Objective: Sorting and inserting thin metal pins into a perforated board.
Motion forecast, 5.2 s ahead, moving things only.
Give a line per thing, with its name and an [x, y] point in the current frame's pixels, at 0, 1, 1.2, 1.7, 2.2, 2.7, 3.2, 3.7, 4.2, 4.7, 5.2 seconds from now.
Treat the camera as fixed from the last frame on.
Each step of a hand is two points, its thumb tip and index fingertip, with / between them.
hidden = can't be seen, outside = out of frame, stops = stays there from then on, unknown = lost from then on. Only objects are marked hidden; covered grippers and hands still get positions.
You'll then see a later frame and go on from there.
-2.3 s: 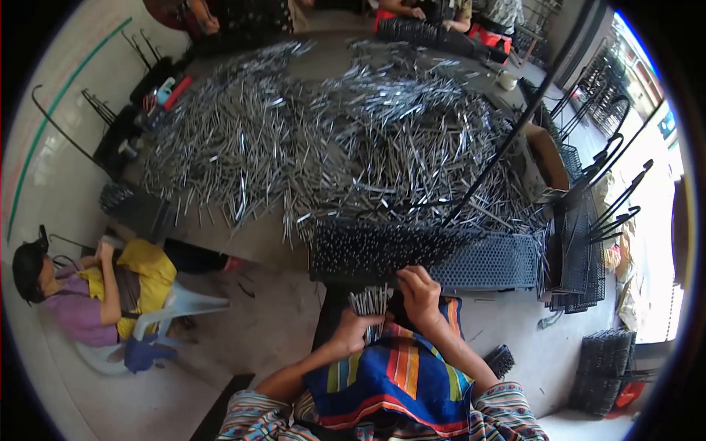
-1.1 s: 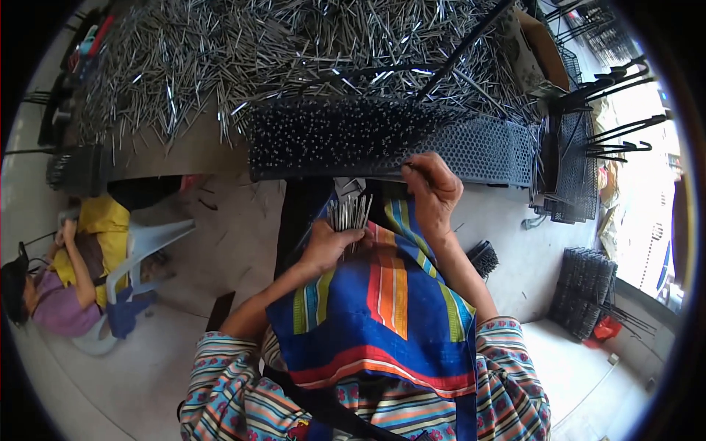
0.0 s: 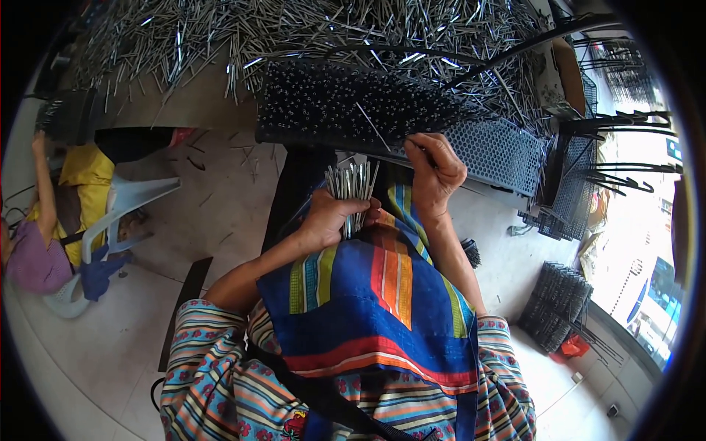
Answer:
bundle of thin metal pins: [352, 190] [348, 185] [345, 182] [346, 182] [351, 186] [351, 187] [359, 188] [366, 190] [362, 183] [374, 194] [370, 188]
thin metal pin: [373, 127] [371, 123] [393, 129] hidden hidden hidden hidden hidden hidden hidden hidden
left hand: [366, 202]/[371, 195] [364, 199]/[368, 190] [364, 195]/[367, 185] [362, 189]/[364, 184] [366, 197]/[370, 191] [366, 197]/[368, 190] [374, 202]/[380, 192] [376, 202]/[383, 196] [378, 196]/[382, 188] [389, 207]/[395, 199] [385, 202]/[390, 195]
right hand: [408, 145]/[410, 141] [393, 154]/[395, 147] [401, 164]/[403, 161] [370, 206]/[374, 202] [404, 162]/[408, 155] [387, 142]/[388, 133] [402, 172]/[404, 170] [415, 147]/[422, 142] [403, 143]/[403, 135] [393, 189]/[394, 187] [410, 177]/[409, 178]

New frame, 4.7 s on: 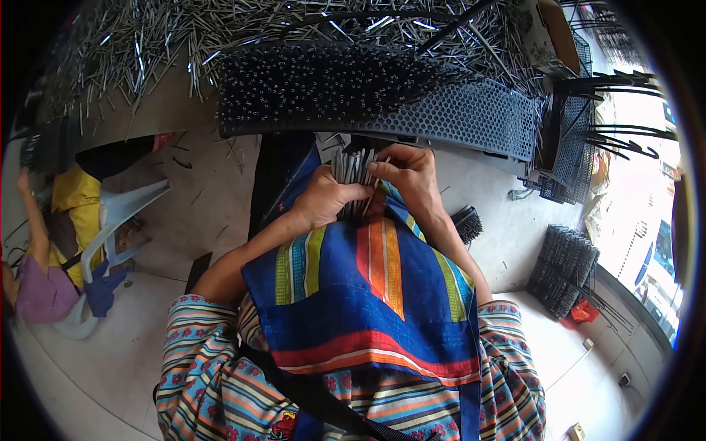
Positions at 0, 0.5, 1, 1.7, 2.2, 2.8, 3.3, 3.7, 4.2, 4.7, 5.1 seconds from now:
left hand: [371, 187]/[376, 177] [366, 181]/[372, 174] [364, 182]/[370, 175] [366, 179]/[370, 167] [364, 174]/[370, 168] [367, 178]/[371, 176] [368, 183]/[371, 175] [368, 179]/[370, 169] [364, 174]/[371, 166] stops
right hand: [373, 167]/[374, 165] [390, 153]/[390, 154] [416, 113]/[418, 108] [394, 130]/[397, 124] [427, 124]/[429, 120] [427, 117]/[429, 110] [414, 122]/[418, 115] [413, 118]/[415, 108] [407, 142]/[406, 141] [418, 127]/[423, 120] [419, 127]/[423, 120]

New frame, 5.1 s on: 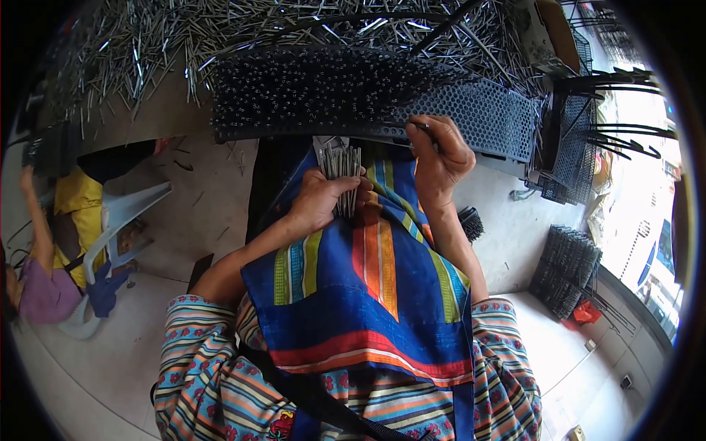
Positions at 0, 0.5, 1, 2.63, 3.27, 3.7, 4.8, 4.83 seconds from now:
bundle of thin metal pins: [343, 171] [342, 172] [290, 170] [150, 164] [229, 135] [386, 161] [379, 136] [379, 136]
black perforated board with hook: [375, 95] [375, 95] [375, 95] [333, 124] [319, 113] [325, 112] stops
left hand: [355, 178]/[362, 172] [354, 179]/[360, 171] [305, 174]/[314, 161] [158, 155]/[154, 153] [254, 137]/[261, 121] [404, 173]/[410, 163] [395, 145]/[400, 138] [395, 146]/[400, 138]
right hand: [411, 129]/[415, 122] [389, 129]/[392, 121] [391, 129]/[393, 120] [494, 134]/[493, 146] [475, 138]/[477, 148] [407, 159]/[405, 157] [434, 90]/[437, 84] [432, 89]/[435, 83]

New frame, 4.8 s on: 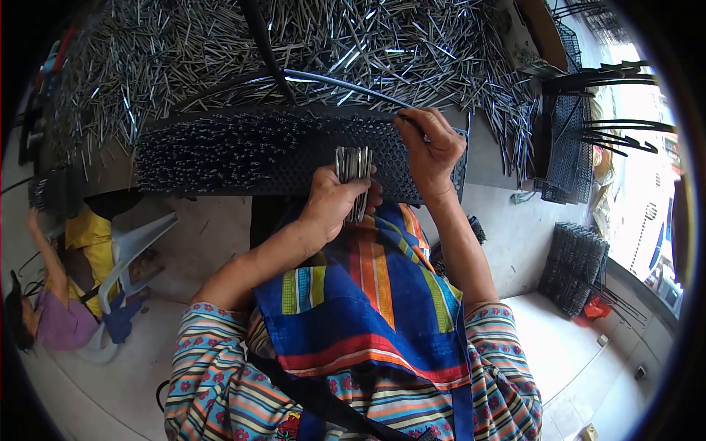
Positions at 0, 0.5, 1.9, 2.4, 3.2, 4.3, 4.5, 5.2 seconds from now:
bundle of thin metal pins: [354, 174] [352, 176] [351, 171] [354, 175] [361, 169] [370, 171] [367, 169] [362, 199]
thin metal pin: hidden hidden hidden hidden hidden [391, 190] [398, 178] hidden
left hand: [371, 182]/[375, 173] [371, 181]/[373, 175] [370, 178]/[372, 173] [376, 180]/[379, 172] [377, 176]/[381, 171] [391, 172]/[394, 166] [387, 170]/[391, 166] [373, 211]/[381, 206]
right hand: [402, 121]/[404, 115] [395, 126]/[396, 118] [385, 122]/[386, 113] [384, 156]/[383, 151] [404, 129]/[407, 121] [392, 155]/[393, 157] [404, 150]/[404, 151] [439, 126]/[441, 121]

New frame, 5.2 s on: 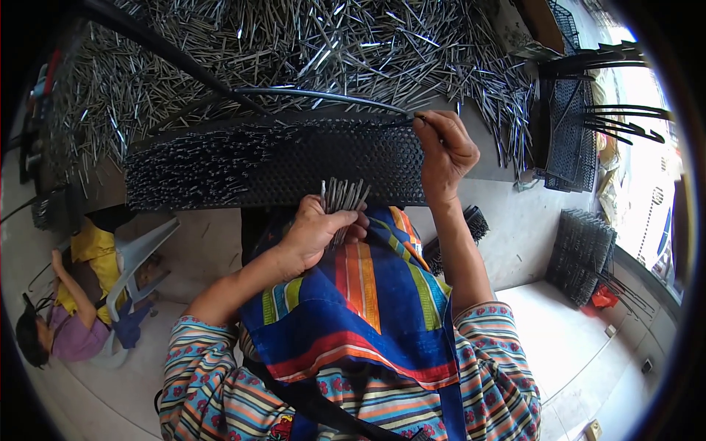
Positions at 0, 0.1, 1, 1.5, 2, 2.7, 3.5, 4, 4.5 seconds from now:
bundle of thin metal pins: [344, 203] [342, 199] [348, 175] [354, 173] [355, 167] [367, 167] [377, 169] stops
left hand: [356, 214]/[365, 208] [356, 210]/[365, 203] [367, 183]/[372, 176] [374, 175]/[378, 169] [376, 172]/[381, 168] [384, 174]/[387, 170] [394, 177]/[399, 170] [389, 172]/[394, 176] [390, 178]/[393, 175]
right hand: [418, 122]/[420, 116] [416, 122]/[418, 116] [399, 137]/[402, 128] [411, 139]/[409, 139] [431, 136]/[432, 134] [414, 129]/[418, 123] [399, 159]/[403, 158] [450, 128]/[449, 121] [444, 132]/[440, 124]

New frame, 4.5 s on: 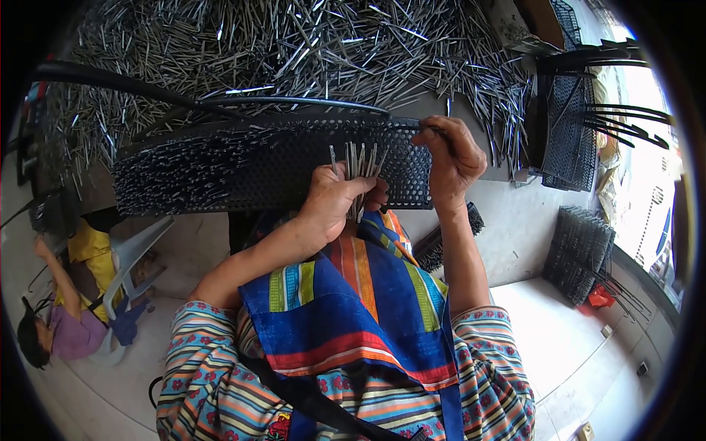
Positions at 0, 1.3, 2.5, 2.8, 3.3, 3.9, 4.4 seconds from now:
bundle of thin metal pins: [360, 170] [365, 173] [372, 171] [332, 165] [354, 196] [375, 181] [370, 170]
thin metal pin: hidden hidden hidden hidden hidden [392, 182] [443, 137]
left hand: [374, 179]/[377, 177] [378, 185]/[383, 179] [382, 177]/[387, 182] [356, 174]/[362, 175] [362, 208]/[372, 201] [384, 188]/[393, 185] [379, 180]/[386, 181]
right hand: [431, 131]/[427, 123] [415, 130]/[415, 122] [391, 164]/[402, 177] [431, 165]/[433, 170] [428, 134]/[436, 131] [399, 161]/[404, 157] [461, 136]/[465, 134]

